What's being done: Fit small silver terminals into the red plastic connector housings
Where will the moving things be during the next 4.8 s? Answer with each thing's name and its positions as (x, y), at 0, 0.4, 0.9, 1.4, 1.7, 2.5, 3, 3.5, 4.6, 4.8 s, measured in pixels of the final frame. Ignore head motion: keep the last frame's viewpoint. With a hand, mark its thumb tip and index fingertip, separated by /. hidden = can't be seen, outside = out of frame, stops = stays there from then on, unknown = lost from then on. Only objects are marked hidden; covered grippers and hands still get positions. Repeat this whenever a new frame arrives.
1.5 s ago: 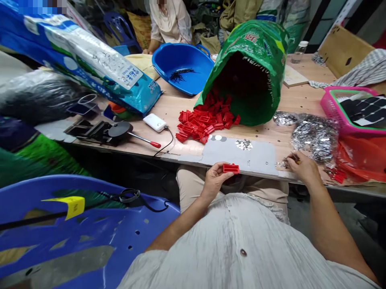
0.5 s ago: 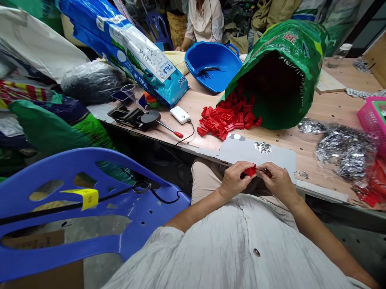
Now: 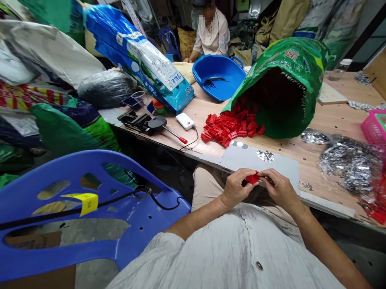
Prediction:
red plastic connector housing: (253, 178) (252, 178) (249, 174) (250, 174) (250, 175) (255, 178) (254, 182) (253, 181) (242, 168) (242, 169)
small yellow-handled screwdriver: (267, 179) (265, 179) (266, 175) (270, 172) (270, 172) (270, 174) (268, 177) (265, 177) (275, 158) (277, 159)
left hand: (257, 182)/(258, 174) (258, 183)/(255, 173) (256, 180)/(253, 171) (257, 179)/(253, 170) (257, 180)/(254, 171) (260, 184)/(259, 174) (261, 189)/(258, 179) (256, 189)/(254, 178) (246, 174)/(245, 161) (247, 175)/(244, 162)
right hand: (262, 178)/(258, 177) (260, 178)/(256, 176) (261, 177)/(257, 173) (260, 173)/(262, 174) (260, 174)/(261, 174) (261, 177)/(261, 176) (261, 182)/(260, 180) (258, 184)/(256, 179) (272, 161)/(273, 161) (269, 160)/(273, 160)

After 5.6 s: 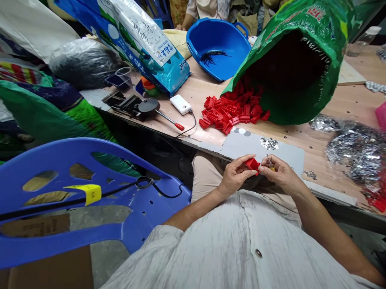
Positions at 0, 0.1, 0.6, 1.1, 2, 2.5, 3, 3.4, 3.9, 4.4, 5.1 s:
red plastic connector housing: (253, 165) (253, 165) (252, 164) (253, 164) (248, 157) stops
small yellow-handled screwdriver: (270, 164) (271, 163) (274, 163) (267, 169) (267, 164) (260, 163) stops
left hand: (258, 174)/(255, 156) (258, 173)/(255, 156) (255, 168)/(253, 153) (255, 167)/(255, 153) (252, 165)/(254, 155) (250, 163)/(255, 154) (250, 163)/(254, 156) (249, 164)/(254, 157) (248, 163)/(256, 158) (247, 163)/(256, 157) (250, 164)/(255, 157)
right hand: (259, 166)/(264, 167) (261, 165)/(264, 167) (263, 166)/(264, 166) (264, 172)/(259, 170) (263, 165)/(258, 160) (259, 164)/(254, 163) stops

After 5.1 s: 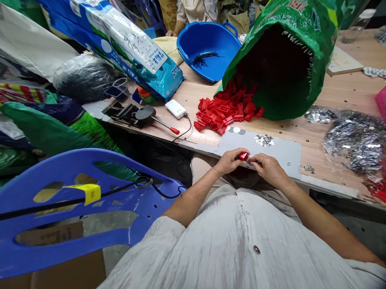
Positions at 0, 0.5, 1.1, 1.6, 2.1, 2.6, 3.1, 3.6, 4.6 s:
red plastic connector housing: (243, 157) (244, 156) (241, 159) (244, 162) (243, 169) (235, 171) hidden hidden hidden
red plastic connector housing: hidden hidden hidden hidden hidden hidden hidden (222, 130) (229, 137)
left hand: (245, 163)/(250, 155) (245, 162)/(251, 156) (239, 154)/(237, 157) (241, 156)/(243, 159) (241, 163)/(241, 166) (238, 170)/(234, 169) (240, 166)/(241, 160) (224, 136)/(222, 127) (231, 142)/(225, 143)
right hand: (252, 163)/(248, 163) (251, 162)/(247, 162) (255, 165)/(250, 154) (251, 165)/(246, 159) (257, 162)/(250, 160) (277, 148)/(274, 145) (273, 144)/(273, 145) (274, 145)/(274, 145) (277, 112)/(276, 102)

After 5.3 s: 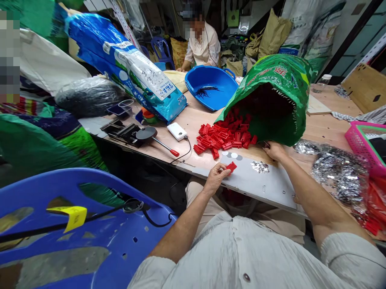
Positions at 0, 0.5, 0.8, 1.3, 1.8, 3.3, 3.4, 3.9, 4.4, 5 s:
red plastic connector housing: (231, 167) (237, 176) (246, 184) (248, 188) (247, 192) (258, 200) (258, 200) (257, 201) (259, 200) (256, 198)
small yellow-handled screwdriver: hidden (274, 164) (267, 175) (271, 180) (320, 192) (270, 200) (270, 200) (272, 197) stops
left hand: (231, 170)/(226, 171) (241, 182)/(234, 173) (246, 191)/(244, 180) (251, 196)/(244, 182) (244, 190)/(246, 179) (260, 207)/(260, 193) (260, 207)/(261, 193) (259, 206)/(260, 194) (262, 208)/(263, 193) (258, 205)/(261, 196)
right hand: (264, 148)/(264, 147) (269, 165)/(267, 163) (263, 178)/(258, 175) (266, 182)/(263, 179) (312, 192)/(308, 189) (265, 200)/(261, 201) (265, 201)/(260, 200) (266, 198)/(264, 197) (261, 197)/(268, 198) (262, 198)/(262, 191)

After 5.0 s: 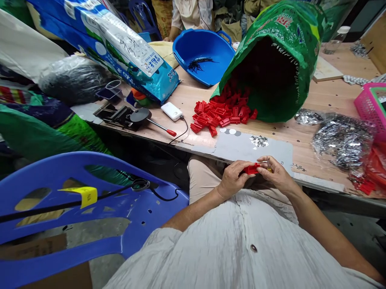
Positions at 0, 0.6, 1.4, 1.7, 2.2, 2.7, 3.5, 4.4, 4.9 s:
red plastic connector housing: (252, 169) (246, 166) (238, 159) (243, 160) (243, 160) (244, 160) (239, 158) (240, 156) (237, 159)
small yellow-handled screwdriver: (268, 167) (264, 160) (261, 150) (257, 158) (260, 160) (262, 161) (259, 160) (252, 160) (255, 161)
left hand: (253, 174)/(257, 166) (247, 171)/(245, 161) (241, 163)/(241, 151) (245, 165)/(247, 154) (245, 164)/(245, 151) (244, 163)/(244, 151) (244, 163)/(244, 154) (242, 161)/(248, 153) (242, 159)/(240, 155)
right hand: (258, 168)/(258, 162) (255, 162)/(253, 158) (251, 152)/(254, 153) (247, 162)/(250, 162) (248, 162)/(253, 163) (252, 162)/(253, 163) (256, 161)/(250, 155) (250, 161)/(246, 162) (253, 164)/(248, 159)

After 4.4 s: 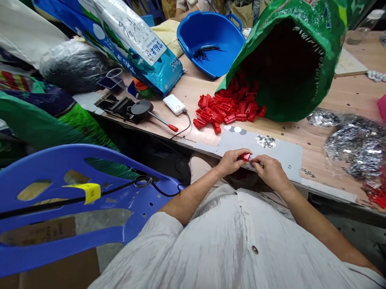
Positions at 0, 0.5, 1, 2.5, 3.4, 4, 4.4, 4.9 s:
red plastic connector housing: (245, 157) (241, 161) (248, 169) hidden hidden hidden hidden hidden
red plastic connector housing: hidden hidden hidden hidden (215, 130) (237, 153) (250, 162) (253, 169)
small yellow-handled screwdriver: (257, 162) (261, 164) hidden (320, 174) (330, 173) (331, 173) (299, 171) (274, 173)
left hand: (247, 162)/(253, 155) (247, 162)/(245, 157) (245, 163)/(243, 167) (244, 173)/(243, 171) (218, 133)/(214, 128) (239, 151)/(238, 146) (250, 164)/(251, 148) (258, 177)/(255, 164)
right hand: (255, 163)/(250, 163) (259, 168)/(253, 161) (257, 170)/(250, 164) (312, 173)/(310, 170) (318, 174)/(321, 172) (320, 170)/(319, 168) (287, 172)/(287, 169) (267, 174)/(265, 172)

